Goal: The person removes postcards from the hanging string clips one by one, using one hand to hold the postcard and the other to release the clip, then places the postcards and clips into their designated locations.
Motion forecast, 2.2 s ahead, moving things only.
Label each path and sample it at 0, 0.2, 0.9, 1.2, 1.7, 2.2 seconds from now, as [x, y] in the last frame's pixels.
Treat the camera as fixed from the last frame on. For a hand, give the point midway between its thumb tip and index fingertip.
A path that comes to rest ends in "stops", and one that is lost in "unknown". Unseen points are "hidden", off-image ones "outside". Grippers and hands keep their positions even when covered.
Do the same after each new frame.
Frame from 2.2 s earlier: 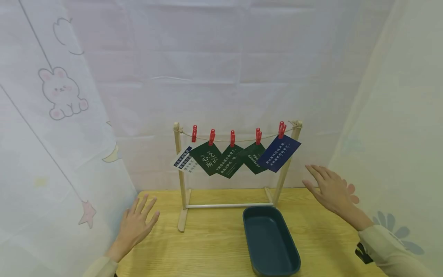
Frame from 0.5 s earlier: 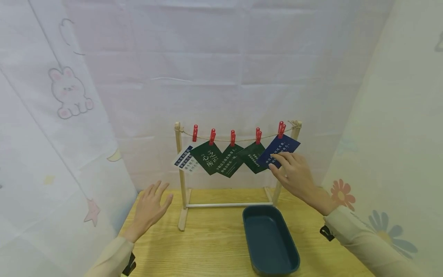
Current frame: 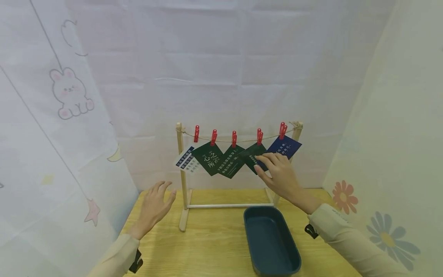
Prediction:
left hand: [177, 188] [179, 187] [177, 179] [176, 175] [176, 169] [180, 167]
right hand: [261, 163] [255, 158] [232, 145] [223, 139] [204, 131] [198, 130]

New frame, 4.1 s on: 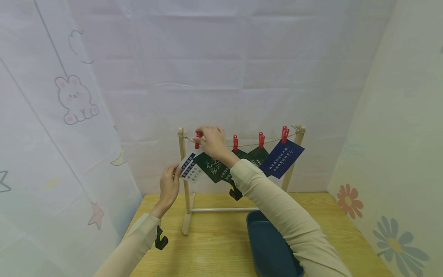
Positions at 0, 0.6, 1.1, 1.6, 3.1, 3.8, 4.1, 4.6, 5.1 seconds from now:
white postcard with blue stripes: [193, 165] [192, 166] [192, 166] [191, 166] [191, 168] [187, 172] [186, 174] [187, 179] [190, 188]
red plastic clip: [198, 140] [198, 141] [198, 142] [198, 141] [200, 141] [200, 151] [200, 157] [205, 165] [212, 176]
left hand: [184, 167] [184, 168] [185, 168] [184, 168] [182, 171] [181, 176] [180, 179] [181, 185] [182, 195]
right hand: [198, 135] [198, 138] [201, 137] [202, 135] [203, 137] [203, 150] [203, 157] [206, 168] [214, 178]

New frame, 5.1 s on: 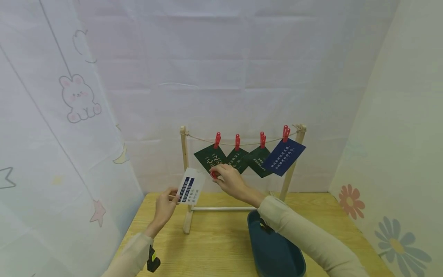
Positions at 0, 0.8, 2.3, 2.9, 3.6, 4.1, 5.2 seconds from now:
white postcard with blue stripes: [191, 187] [194, 201] [200, 220] [202, 230] [204, 239] [205, 242] [205, 251]
red plastic clip: [214, 175] [224, 190] [251, 210] [257, 219] [261, 224] stops
left hand: [183, 194] [186, 209] [193, 229] [196, 239] [197, 248] [197, 251] [198, 261]
right hand: [216, 177] [226, 193] [255, 211] [264, 220] [267, 225] stops

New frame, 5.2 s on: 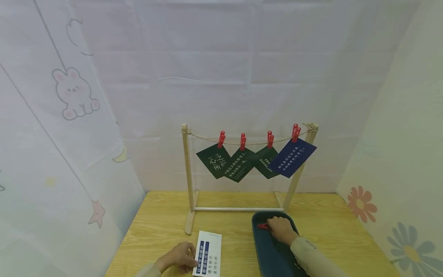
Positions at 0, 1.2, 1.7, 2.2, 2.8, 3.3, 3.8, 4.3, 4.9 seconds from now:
left hand: [200, 265] [201, 267] [201, 264] [201, 249] [206, 225] [214, 208] [214, 194] [216, 187] [216, 179]
right hand: [276, 229] [276, 229] [278, 226] [275, 212] [269, 203] [258, 193] [247, 178] [237, 153] [227, 139]

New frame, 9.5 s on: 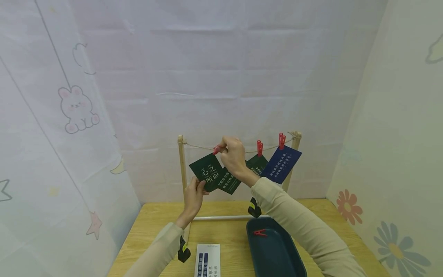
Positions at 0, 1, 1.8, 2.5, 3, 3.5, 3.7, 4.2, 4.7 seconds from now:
green postcard with four large characters: [208, 172] [205, 175] [204, 181] [206, 192] [206, 201] [205, 212] [204, 215] [202, 226] [204, 239]
red plastic clip: [217, 150] [215, 158] [215, 169] [218, 182] [223, 193] [230, 203] [234, 206] [248, 212] [258, 220]
left hand: [209, 182] [206, 185] [203, 191] [204, 201] [204, 209] [203, 220] [202, 221] [198, 235] [200, 247]
right hand: [223, 148] [220, 159] [221, 170] [222, 184] [225, 196] [231, 206] [237, 210] [250, 215] [260, 221]

